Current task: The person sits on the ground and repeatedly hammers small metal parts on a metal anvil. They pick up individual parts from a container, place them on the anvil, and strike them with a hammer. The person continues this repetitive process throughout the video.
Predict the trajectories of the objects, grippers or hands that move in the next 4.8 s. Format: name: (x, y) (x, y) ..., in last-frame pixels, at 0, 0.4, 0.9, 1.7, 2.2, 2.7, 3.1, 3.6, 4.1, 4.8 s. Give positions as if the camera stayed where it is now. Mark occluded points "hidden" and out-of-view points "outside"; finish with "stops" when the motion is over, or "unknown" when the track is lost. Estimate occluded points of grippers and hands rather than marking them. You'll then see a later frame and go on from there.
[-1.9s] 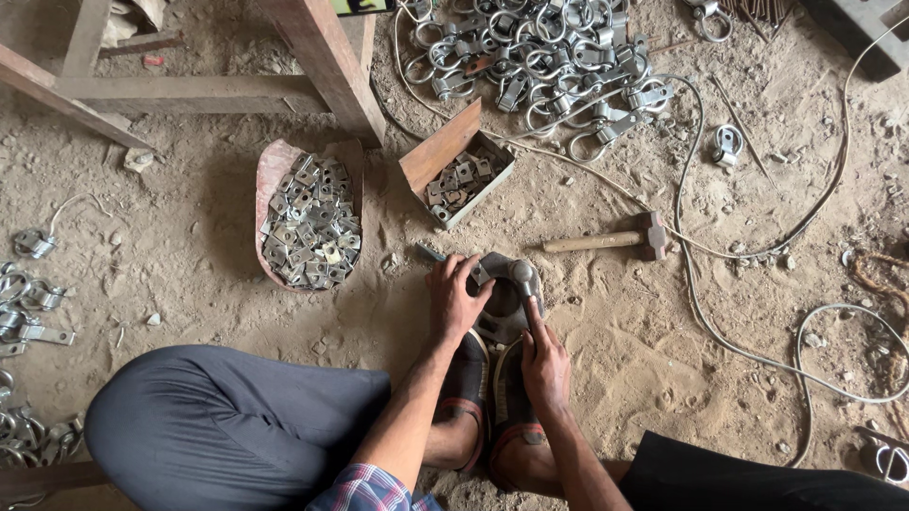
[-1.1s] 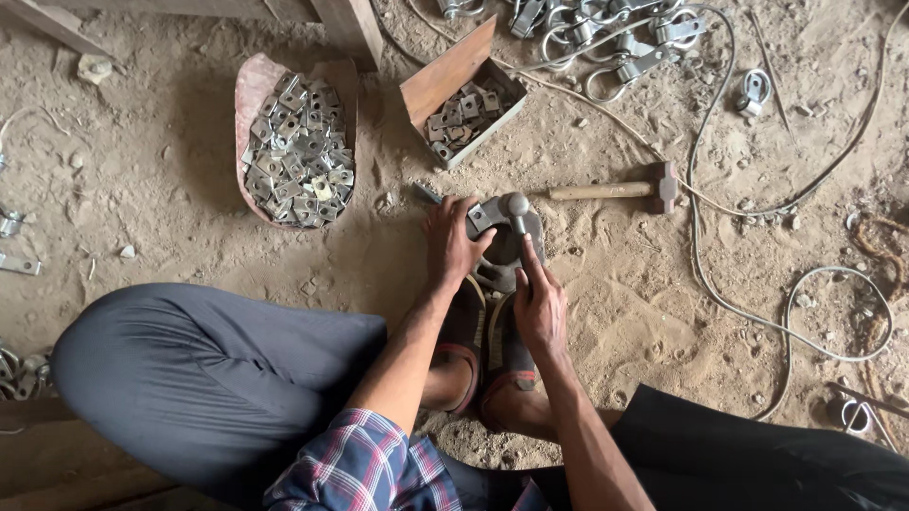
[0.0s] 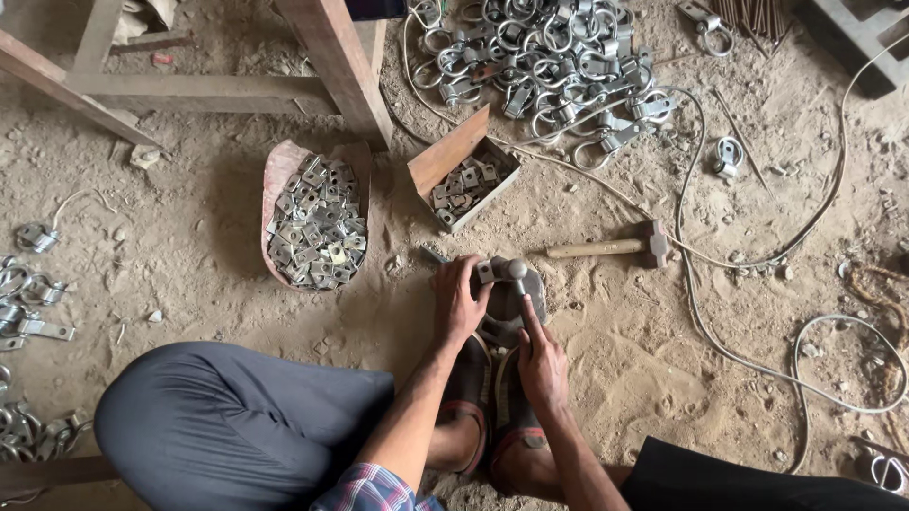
ball-peen hammer: (520, 285) (520, 287) (519, 286) (520, 286) (516, 286) (519, 285) (518, 276) (500, 279) (502, 284) (506, 286)

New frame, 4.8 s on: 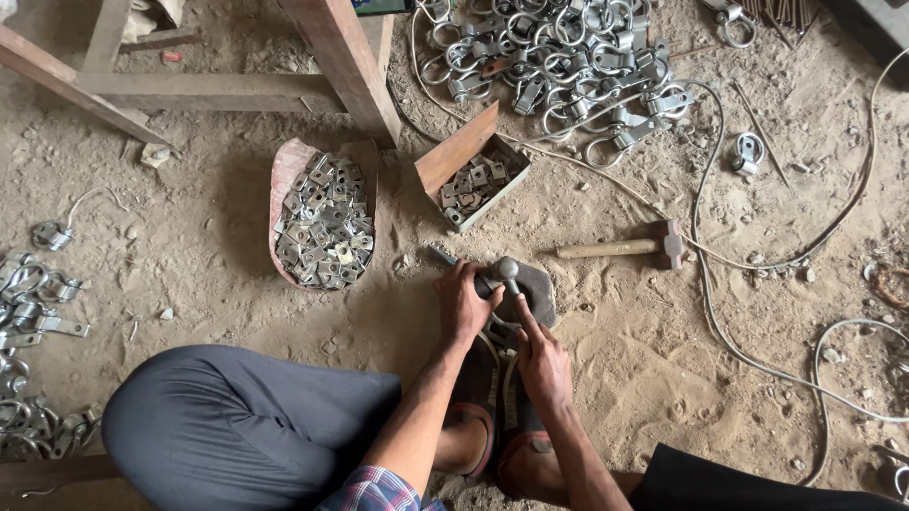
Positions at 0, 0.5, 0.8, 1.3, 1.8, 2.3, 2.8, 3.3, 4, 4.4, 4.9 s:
ball-peen hammer: (513, 285) (508, 286) (508, 284) (530, 277) (505, 280) stops

